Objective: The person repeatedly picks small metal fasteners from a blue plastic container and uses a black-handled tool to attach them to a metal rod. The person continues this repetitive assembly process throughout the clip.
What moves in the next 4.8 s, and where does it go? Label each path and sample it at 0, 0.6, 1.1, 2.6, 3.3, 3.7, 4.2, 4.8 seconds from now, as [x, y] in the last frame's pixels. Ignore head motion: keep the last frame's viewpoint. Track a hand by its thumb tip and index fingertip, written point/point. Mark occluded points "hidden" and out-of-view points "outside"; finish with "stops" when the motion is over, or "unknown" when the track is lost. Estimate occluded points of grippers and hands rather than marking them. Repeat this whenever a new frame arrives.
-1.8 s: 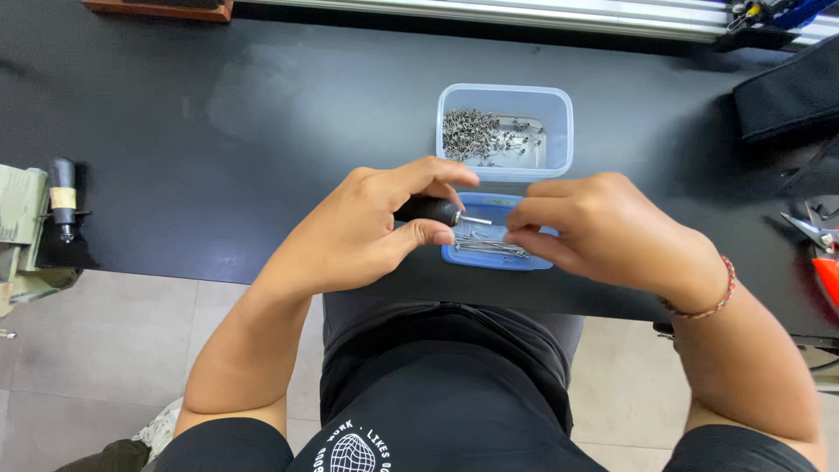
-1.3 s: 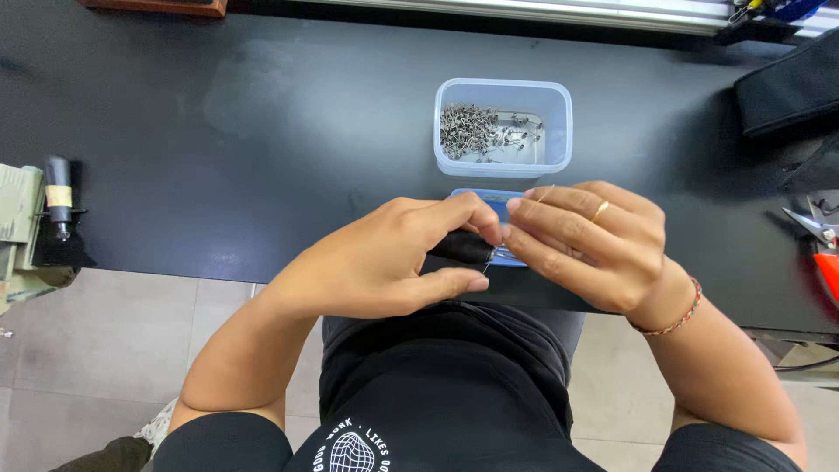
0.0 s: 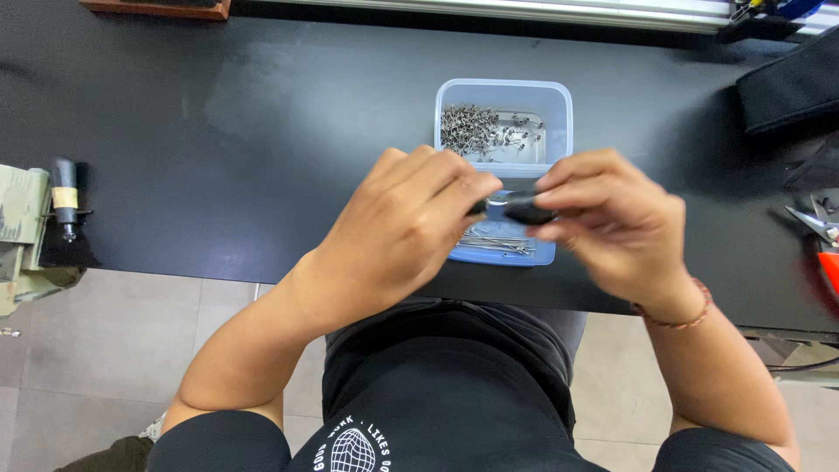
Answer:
black-handled tool with metal rod: [475, 206] [476, 207] [478, 206] [465, 195] [466, 193] [483, 203] [480, 189] [434, 174]
black oval winding knob: [527, 207] [529, 210] [524, 206] [530, 208] [585, 190] [567, 215] [569, 207] hidden
left hand: [470, 207]/[490, 193] [480, 218]/[486, 192] [469, 191]/[499, 185] [477, 193]/[509, 183] [478, 213]/[503, 133] [484, 187]/[519, 156] [493, 199]/[514, 142] [443, 193]/[461, 134]
right hand: [537, 229]/[544, 202] [528, 227]/[518, 192] [522, 228]/[540, 189] [519, 241]/[535, 188] [560, 198]/[576, 176] [523, 210]/[514, 204] [522, 198]/[520, 183] [514, 229]/[514, 243]

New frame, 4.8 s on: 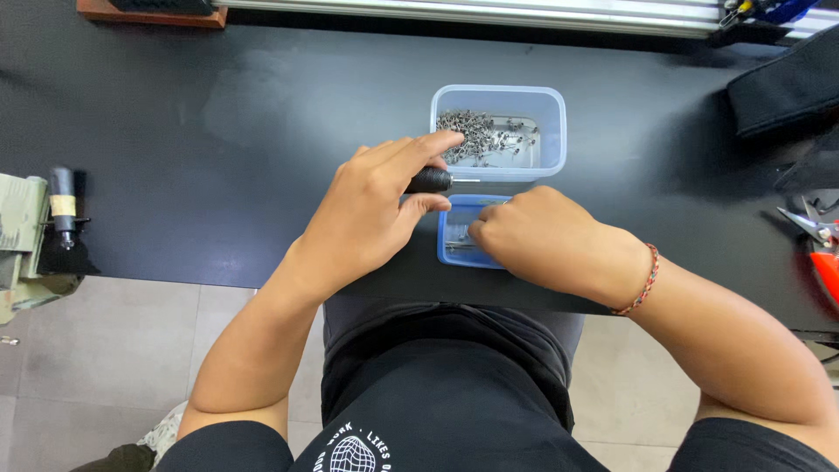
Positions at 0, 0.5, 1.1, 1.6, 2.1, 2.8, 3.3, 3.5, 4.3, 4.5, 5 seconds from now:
black-handled tool with metal rod: [431, 181] [439, 203] [462, 263] [472, 258] [464, 246] [466, 214] [469, 194] [472, 198] [496, 212] [467, 199] [467, 201]
black oval winding knob: hidden hidden hidden hidden [562, 220] [532, 216] [518, 196] [524, 199] [541, 211] [526, 209] [532, 213]
thin metal pin: hidden hidden [498, 247] [503, 242] [494, 220] [483, 210] [492, 194] [497, 200] [513, 210] [501, 213] [504, 220]
left hand: [440, 199]/[457, 142] [453, 227]/[475, 169] [476, 296]/[483, 256] [487, 281]/[508, 256] [481, 266]/[495, 243] [471, 232]/[485, 206] [486, 209]/[498, 190] [491, 215]/[503, 194] [504, 205]/[528, 170] [459, 196]/[511, 185] [479, 204]/[512, 194]
right hand: [510, 234]/[511, 247] [504, 231]/[513, 242] [519, 256]/[505, 258] [519, 236]/[505, 241] [506, 221]/[514, 177] [547, 228]/[544, 211] [537, 210]/[525, 204] [553, 206]/[518, 216] [566, 184]/[546, 269] [561, 201]/[516, 188] [563, 201]/[528, 204]

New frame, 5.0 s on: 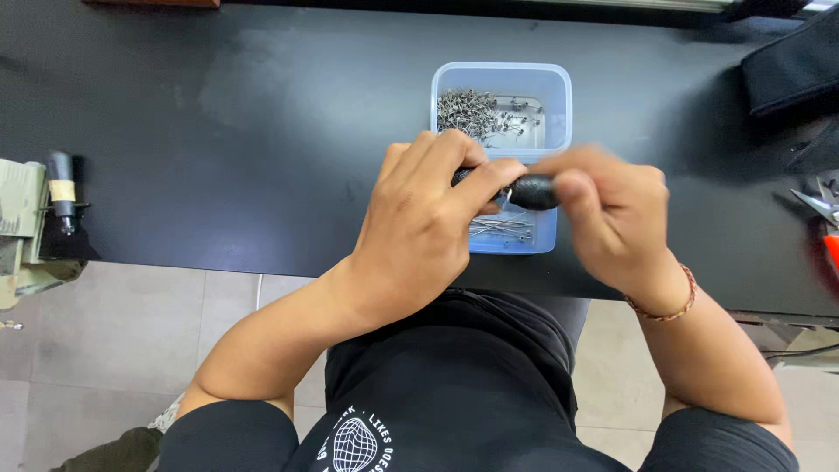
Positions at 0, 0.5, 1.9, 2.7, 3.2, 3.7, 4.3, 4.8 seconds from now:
black-handled tool with metal rod: [468, 178] [467, 178] [430, 141] [440, 209] [474, 228] [482, 190] stops
black oval winding knob: [535, 191] [536, 192] hidden [548, 206] [550, 198] [553, 188] [552, 189] [531, 186]
thin metal pin: hidden hidden hidden [492, 205] [525, 190] [493, 182] [493, 182] [502, 186]
left hand: [480, 181]/[515, 171] [485, 184]/[520, 171] [431, 162]/[451, 95] [453, 227]/[468, 201] [492, 252]/[502, 228] [480, 197]/[491, 175] [483, 188]/[492, 170] [488, 194]/[499, 171]
right hand: [568, 178]/[531, 182] [572, 174]/[531, 178] [495, 231]/[520, 227] [512, 204]/[513, 198] [532, 210]/[513, 217] [548, 209]/[571, 169] [561, 210]/[567, 183] [555, 206]/[550, 177]

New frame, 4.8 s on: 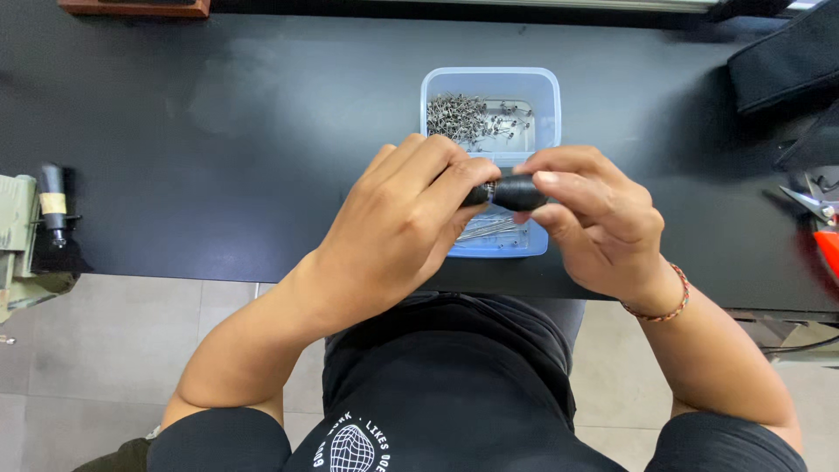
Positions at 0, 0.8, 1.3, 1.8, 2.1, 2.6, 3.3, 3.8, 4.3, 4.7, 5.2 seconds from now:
black-handled tool with metal rod: [476, 194] [481, 191] [481, 192] [482, 193] [467, 181] [452, 168] [427, 191] [436, 191] [438, 211] [439, 230] [461, 240]
black oval winding knob: [520, 191] [531, 193] [528, 192] [530, 194] [535, 194] [528, 179] hidden hidden hidden [551, 224] [549, 217]
thin metal pin: hidden hidden hidden hidden hidden hidden hidden hidden [487, 216] [490, 230] [508, 195]
left hand: [478, 199]/[488, 177] [474, 184]/[505, 127] [481, 190]/[501, 148] [478, 192]/[507, 166] [478, 187]/[521, 172] [470, 198]/[491, 76] [444, 209]/[458, 135] [454, 211]/[469, 132] [448, 229]/[476, 186] [455, 248]/[465, 223] [477, 262]/[498, 242]
right hand: [544, 211]/[539, 183] [523, 214]/[544, 169] [525, 212]/[541, 173] [524, 213]/[542, 177] [559, 155]/[538, 248] [508, 190]/[524, 167] [488, 235]/[515, 226] [499, 222]/[496, 228] [506, 217]/[504, 216] [517, 221]/[508, 217] [514, 219]/[497, 228]

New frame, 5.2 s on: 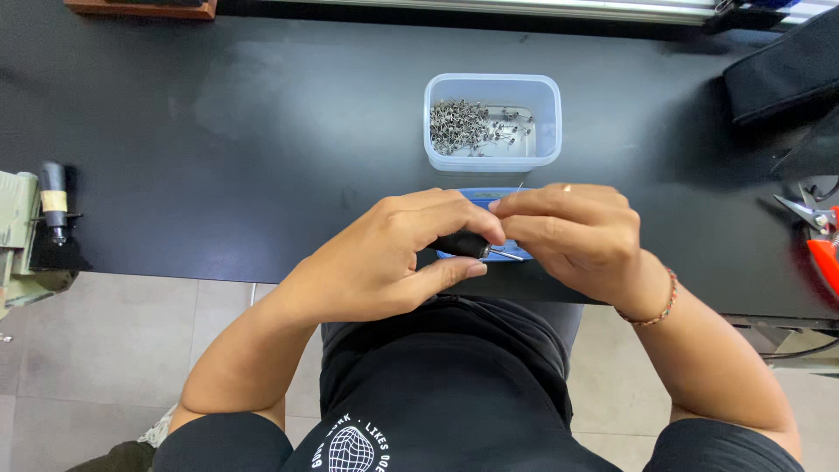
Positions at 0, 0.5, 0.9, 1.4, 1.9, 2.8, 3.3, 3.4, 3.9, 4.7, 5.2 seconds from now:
black-handled tool with metal rod: [464, 244] [467, 203] [464, 199] [479, 203] [462, 188] [462, 188] [461, 188] [458, 185] [429, 151] [419, 214] [463, 246]
black oval winding knob: [549, 223] [547, 216] [527, 204] [520, 199] [526, 199] [533, 201] [535, 203] [523, 198] [544, 176] [534, 208] [567, 241]
thin metal pin: [510, 201] [478, 198] [476, 169] [492, 212] [503, 209] [502, 202] [503, 203] [497, 203] hidden hidden hidden
thin metal pin: hidden hidden hidden hidden hidden hidden hidden hidden hidden [478, 217] [494, 243]
left hand: [480, 265]/[500, 246] [464, 213]/[480, 192] [462, 207]/[475, 184] [474, 209]/[493, 188] [451, 188]/[502, 174] [476, 190]/[520, 176] [475, 190]/[520, 181] [460, 193]/[508, 175] [445, 181]/[478, 93] [431, 234]/[451, 205] [480, 270]/[490, 244]
right hand: [515, 224]/[499, 233] [535, 228]/[556, 223] [529, 226]/[543, 201] [544, 212]/[515, 214] [559, 174]/[512, 177] [554, 158]/[555, 261] [556, 160]/[546, 260] [552, 178]/[520, 179] [518, 186]/[546, 165] [495, 211]/[497, 207] [507, 228]/[502, 239]

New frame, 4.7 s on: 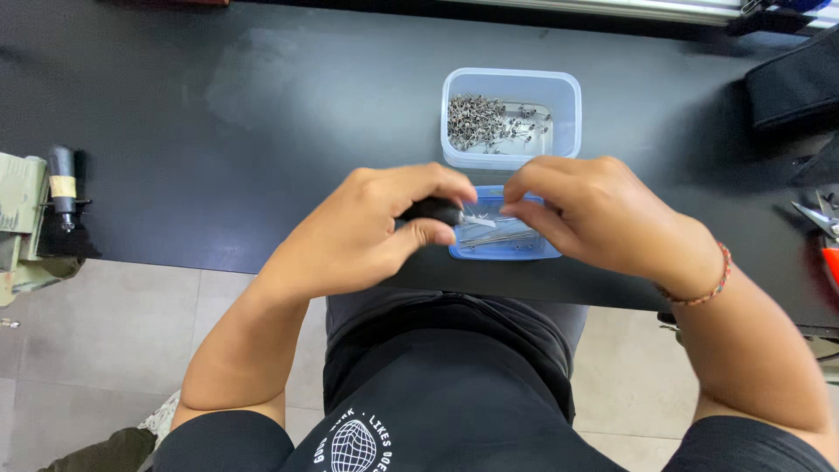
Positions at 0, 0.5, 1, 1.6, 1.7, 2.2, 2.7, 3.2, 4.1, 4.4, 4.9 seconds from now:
black-handled tool with metal rod: [439, 211] [484, 246] [492, 205] [503, 207] [502, 207] [525, 208] [517, 207] [515, 210] [506, 207] [470, 164] [434, 164]
black oval winding knob: [553, 208] [591, 244] [572, 232] [542, 210] [544, 207] [560, 208] [556, 210] [558, 213] [550, 209] [561, 188] hidden
thin metal pin: [496, 216] [516, 244] [502, 173] [512, 178] [513, 179] [533, 207] [529, 208] [530, 210] [521, 207] hidden hidden
left hand: [451, 232]/[473, 203] [501, 270]/[512, 244] [485, 212]/[502, 195] [495, 208]/[512, 194] [498, 211]/[512, 194] [521, 196]/[556, 175] [520, 192]/[557, 142] [503, 194]/[559, 150] [515, 196]/[534, 136] [477, 196]/[521, 62] [447, 189]/[459, 105]
right hand: [513, 211]/[515, 206] [529, 229]/[524, 240] [576, 249]/[572, 240] [543, 236]/[557, 206] [564, 217]/[561, 202] [591, 174]/[561, 263] [588, 182]/[565, 257] [589, 185]/[549, 260] [528, 229]/[554, 189] [534, 199]/[557, 179] [511, 232]/[511, 239]

